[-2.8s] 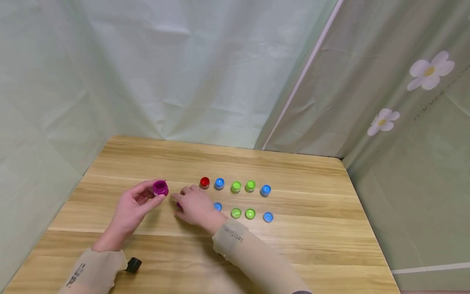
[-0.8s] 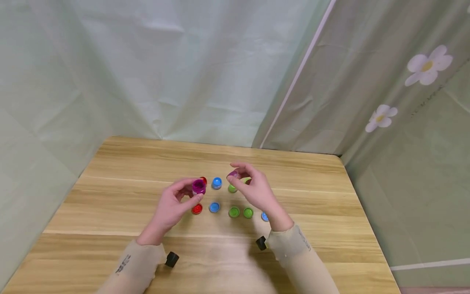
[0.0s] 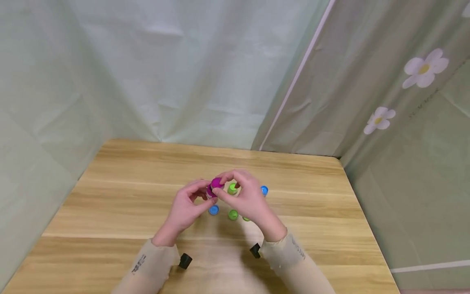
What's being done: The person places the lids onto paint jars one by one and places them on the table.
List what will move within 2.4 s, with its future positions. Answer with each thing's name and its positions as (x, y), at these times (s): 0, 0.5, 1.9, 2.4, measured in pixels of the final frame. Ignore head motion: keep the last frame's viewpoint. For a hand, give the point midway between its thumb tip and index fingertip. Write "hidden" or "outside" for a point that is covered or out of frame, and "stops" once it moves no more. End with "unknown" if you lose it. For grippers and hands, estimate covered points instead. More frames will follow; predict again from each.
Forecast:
purple paint jar: (211, 192) (214, 196) (217, 202) (216, 197)
purple jar lid: (217, 183) (216, 190) (218, 198) (218, 193)

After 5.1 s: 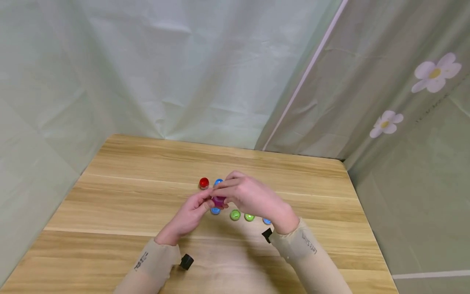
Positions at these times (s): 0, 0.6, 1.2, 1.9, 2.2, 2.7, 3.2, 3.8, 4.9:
purple jar lid: (219, 200) (222, 193) (223, 192) (218, 190) stops
right hand: (211, 197) (212, 200) (211, 194) (205, 189) (206, 194) (210, 195) (214, 188) (208, 194) (209, 192)

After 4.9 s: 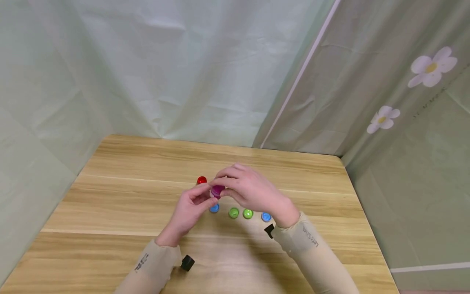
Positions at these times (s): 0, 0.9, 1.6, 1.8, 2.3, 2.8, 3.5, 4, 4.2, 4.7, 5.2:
purple paint jar: (216, 194) (213, 194) (211, 195) (212, 194) (210, 192) (208, 189) (191, 185) (156, 182) stops
purple jar lid: (217, 190) (214, 189) (212, 192) (213, 191) (211, 188) (209, 186) (191, 182) (156, 179) stops
left hand: (210, 194) (208, 194) (207, 195) (207, 195) (207, 192) (205, 190) (187, 184) (150, 181) stops
right hand: (207, 190) (204, 193) (200, 194) (201, 193) (201, 189) (200, 184) (206, 183) (222, 192) (225, 195) stops

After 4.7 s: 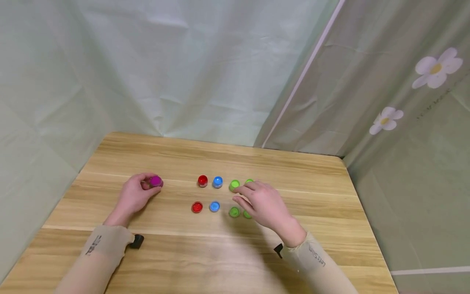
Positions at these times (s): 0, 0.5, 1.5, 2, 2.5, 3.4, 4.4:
left hand: (149, 182) (150, 180) (145, 178) (149, 172) (184, 180) (195, 181) (192, 180)

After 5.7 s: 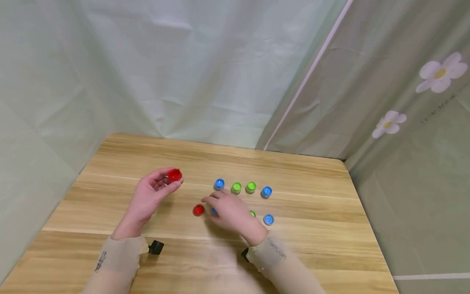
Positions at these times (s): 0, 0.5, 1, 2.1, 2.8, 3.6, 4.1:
red paint jar: (175, 176) (171, 175) (174, 176) (199, 188) (205, 196) (207, 200) (208, 199)
red jar lid: (198, 210) (196, 212) (196, 212) (209, 182) (206, 191) (209, 196) (211, 193)
left hand: (170, 177) (166, 177) (171, 178) (195, 189) (199, 198) (202, 201) (203, 200)
right hand: (197, 209) (184, 211) (186, 211) (202, 188) (195, 192) (197, 201) (202, 194)

